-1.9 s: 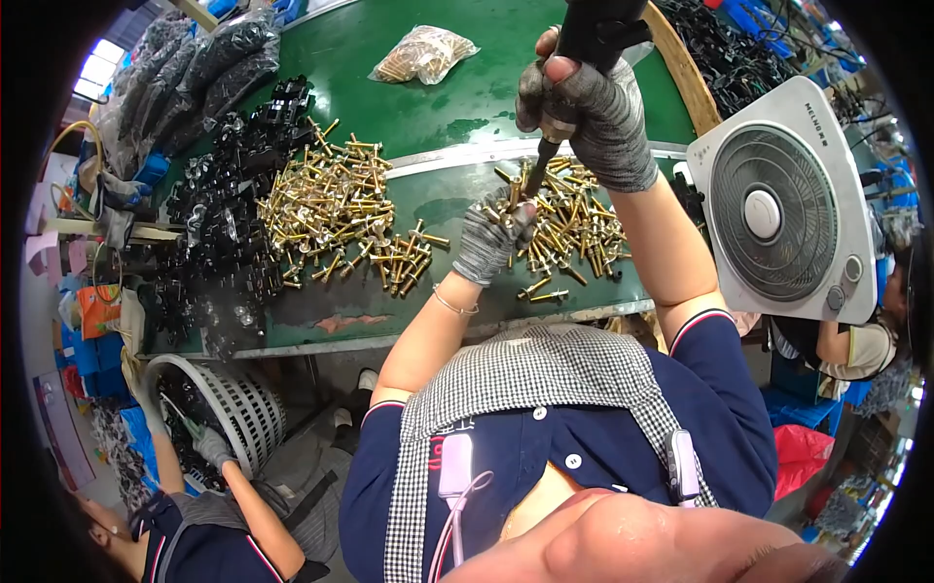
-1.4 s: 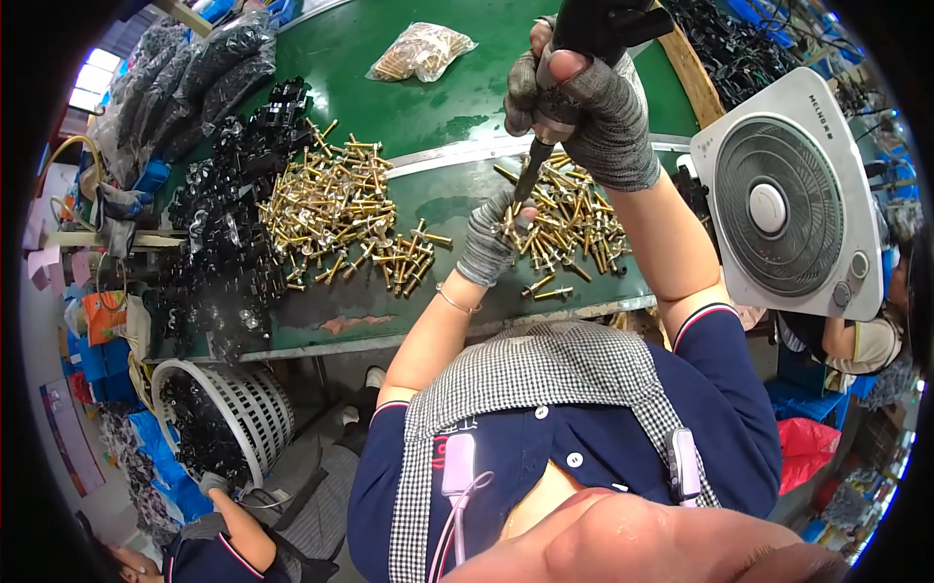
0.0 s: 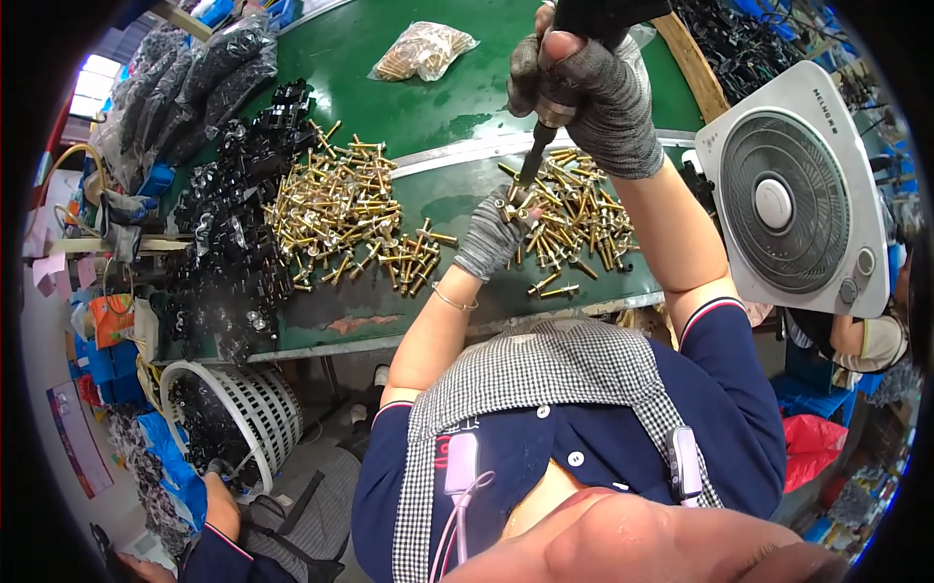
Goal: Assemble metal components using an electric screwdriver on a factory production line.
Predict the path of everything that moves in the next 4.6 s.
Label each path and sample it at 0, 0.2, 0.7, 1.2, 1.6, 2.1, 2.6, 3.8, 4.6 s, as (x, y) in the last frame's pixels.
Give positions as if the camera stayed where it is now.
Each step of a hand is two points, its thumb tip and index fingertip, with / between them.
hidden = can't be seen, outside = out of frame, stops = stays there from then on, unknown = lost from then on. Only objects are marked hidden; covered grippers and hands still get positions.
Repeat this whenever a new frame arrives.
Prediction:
black electric screwdriver: (576, 36) (575, 42) (579, 42) (593, 32) (577, 48) (581, 41) (578, 45) (591, 48) (533, 25)
bunch of brass bolts: (515, 210) (517, 213) (517, 212) (518, 198) (517, 200) (511, 197) (517, 195) (521, 188) hidden
left hand: (543, 209)/(528, 196) (547, 215)/(531, 200) (548, 209)/(531, 187) (548, 205)/(532, 193) (545, 205)/(532, 205) (547, 198)/(527, 189) (549, 190)/(530, 179) (562, 192)/(533, 171) (470, 289)/(454, 290)
right hand: (569, 70)/(536, 29) (562, 52)/(539, 21) (575, 83)/(539, 25) (566, 27)/(550, 18) (565, 73)/(536, 40) (564, 66)/(534, 39) (542, 71)/(525, 42) (557, 71)/(535, 42) (451, 246)/(446, 238)

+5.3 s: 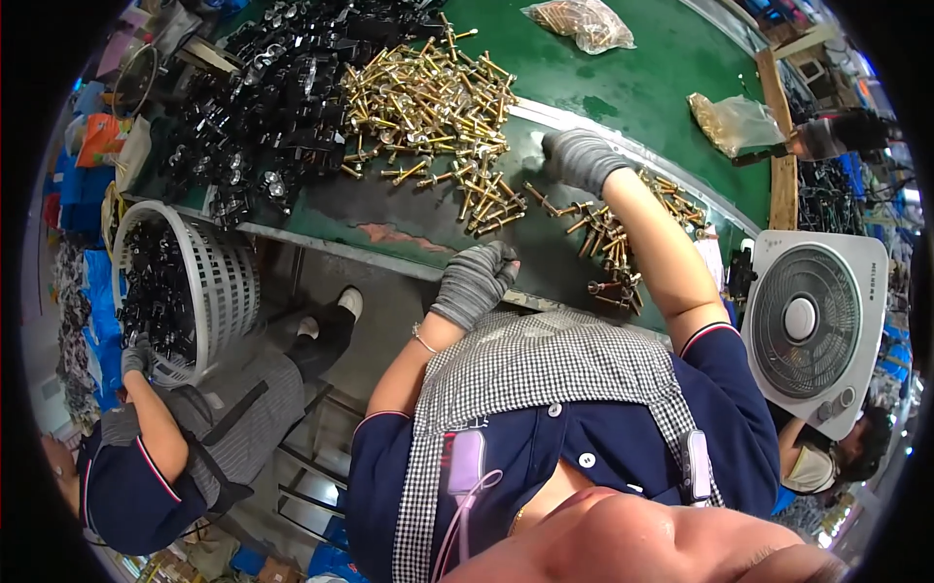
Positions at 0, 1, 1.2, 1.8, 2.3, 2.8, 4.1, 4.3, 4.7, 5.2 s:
bunch of brass bolts: hidden (543, 213) (540, 214) (520, 257) (456, 253) (453, 247) (441, 248) (447, 240) (520, 232) (580, 214)
right hand: (553, 169)/(554, 161) (531, 191)/(532, 177) (538, 201)/(536, 190) (544, 272)/(535, 258) (519, 228)/(519, 206) (535, 227)/(532, 211) (486, 188)/(483, 178) (523, 217)/(520, 207) (563, 229)/(557, 213) (725, 223)/(748, 205)

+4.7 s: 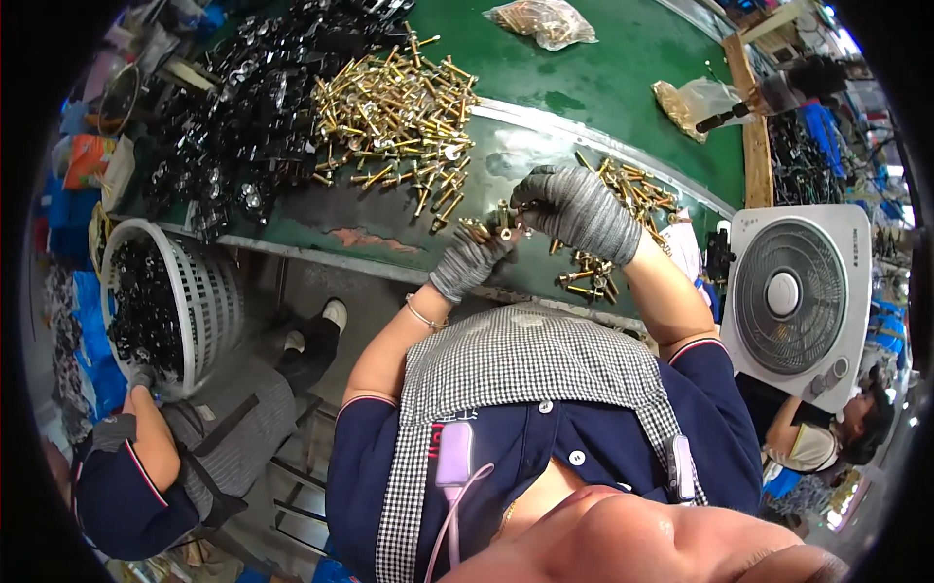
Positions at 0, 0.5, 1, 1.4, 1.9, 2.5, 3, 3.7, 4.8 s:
black electric screwdriver: (781, 92) (781, 92) (732, 90) (738, 93) (741, 97) (759, 105) stops
bunch of brass bolts: (489, 226) (547, 204) (563, 189) (568, 177) (582, 180) (584, 178) (592, 173) (599, 168) (599, 173)
left hand: (518, 236)/(513, 216) (580, 223)/(575, 217) (584, 202)/(576, 199) (592, 192)/(582, 184) (608, 200)/(594, 195) (616, 195)/(609, 194) (623, 191)/(615, 193) (628, 191)/(615, 195) (631, 198)/(618, 198)
right hand: (527, 217)/(521, 203) (687, 195)/(708, 173) (744, 105)/(712, 57) (750, 112)/(726, 80) (752, 98)/(727, 90) (788, 96)/(764, 84) (773, 97)/(751, 93) (764, 102)/(743, 95) (781, 93)/(755, 93)

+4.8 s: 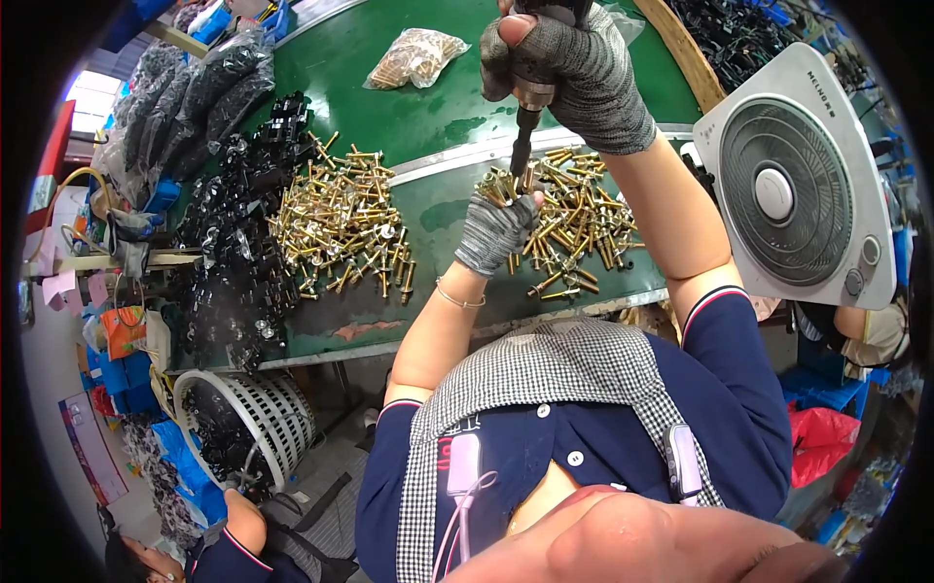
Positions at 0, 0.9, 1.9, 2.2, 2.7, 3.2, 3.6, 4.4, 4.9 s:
black electric screwdriver: (543, 32) (556, 33) (554, 41) (555, 41) (537, 44) (549, 43) (572, 41) (557, 46) (545, 50)
left hand: (543, 193)/(535, 198) (535, 191)/(528, 181) (538, 175)/(530, 182) (537, 171)/(529, 177) (544, 192)/(536, 197) (549, 186)/(544, 178) (545, 187)/(548, 176) (543, 189)/(535, 164) (544, 173)/(525, 158)
right hand: (509, 12)/(510, 32) (521, 7)/(520, 19) (509, 16)/(516, 26) (513, 48)/(519, 34) (492, 25)/(492, 31) (504, 32)/(503, 40) (523, 23)/(529, 34) unknown

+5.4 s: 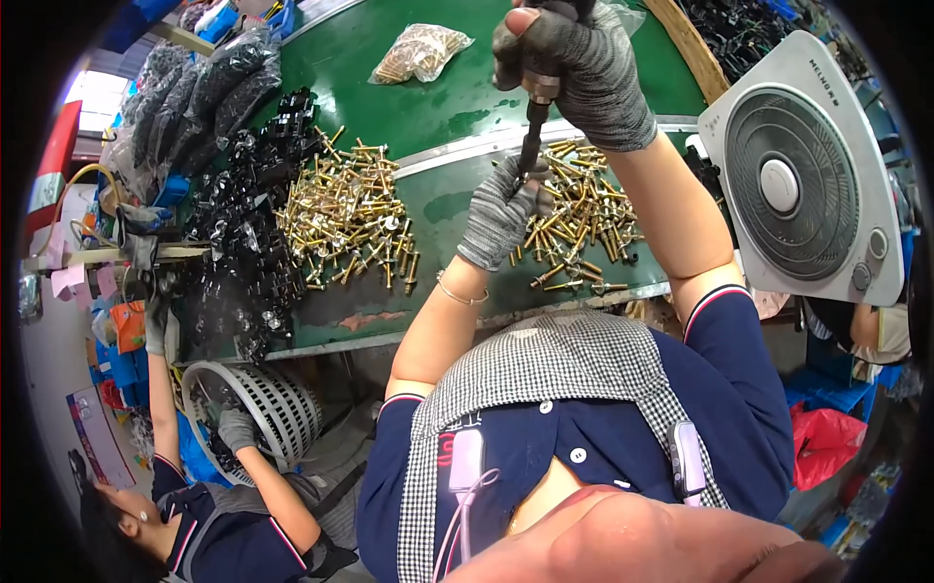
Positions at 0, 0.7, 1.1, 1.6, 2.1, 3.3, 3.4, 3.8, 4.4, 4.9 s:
black electric screwdriver: (550, 32) (501, 46) stops
bunch of brass bolts: hidden hidden hidden hidden hidden (404, 319) (398, 321) (443, 299) (415, 301) (399, 306)
left hand: (541, 180)/(540, 164) (547, 226)/(528, 201) (449, 315)/(438, 312) (433, 317)/(430, 310) (434, 315)/(429, 307) (426, 308)/(440, 301) (417, 307)/(428, 294) (466, 299)/(460, 285) (433, 297)/(438, 297) (418, 297)/(424, 298)
right hand: (512, 7)/(515, 23) (556, 158)/(557, 140) (425, 283)/(422, 275) (417, 274)/(411, 263) (426, 237)/(420, 231) (401, 243)/(393, 238) (412, 243)/(402, 238) (432, 289)/(416, 290) (388, 227)/(386, 226) (409, 224)/(397, 225)

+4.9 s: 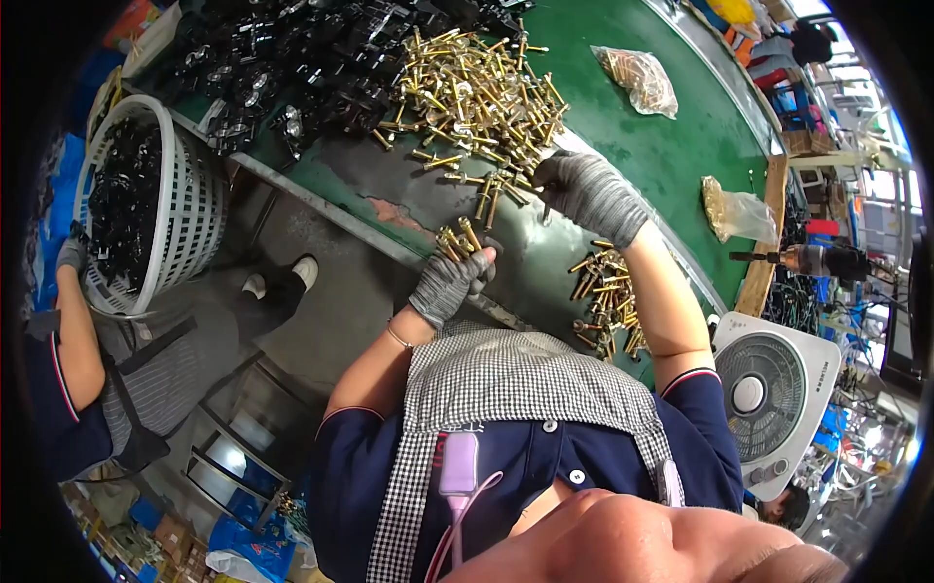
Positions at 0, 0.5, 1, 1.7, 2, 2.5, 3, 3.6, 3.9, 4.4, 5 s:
black electric screwdriver: (817, 259) (817, 259) (817, 259) (817, 259) (817, 259) (817, 259) (817, 259) (841, 307) (841, 304) (841, 313) (854, 334)
bunch of brass bolts: (460, 240) (460, 250) (460, 242) (482, 251) (462, 251) (487, 241) (575, 251) (621, 246) (626, 243) (640, 238) (637, 259)
left hand: (493, 253)/(491, 256) (497, 262)/(499, 259) (495, 254)/(497, 247) (515, 271)/(511, 270) (497, 265)/(491, 259) (522, 258)/(520, 236) (594, 271)/(584, 263) (635, 266)/(630, 261) (642, 267)/(634, 258) (647, 257)/(651, 253) (654, 274)/(649, 259)
right hand: (550, 191)/(535, 178) (513, 190)/(514, 183) (543, 227)/(544, 212) (516, 232)/(508, 222) (502, 194)/(508, 181) (554, 244)/(552, 231) (742, 277)/(753, 268) (789, 273)/(780, 214) (782, 256)/(783, 222) (782, 255)/(786, 231) (812, 268)/(807, 236)

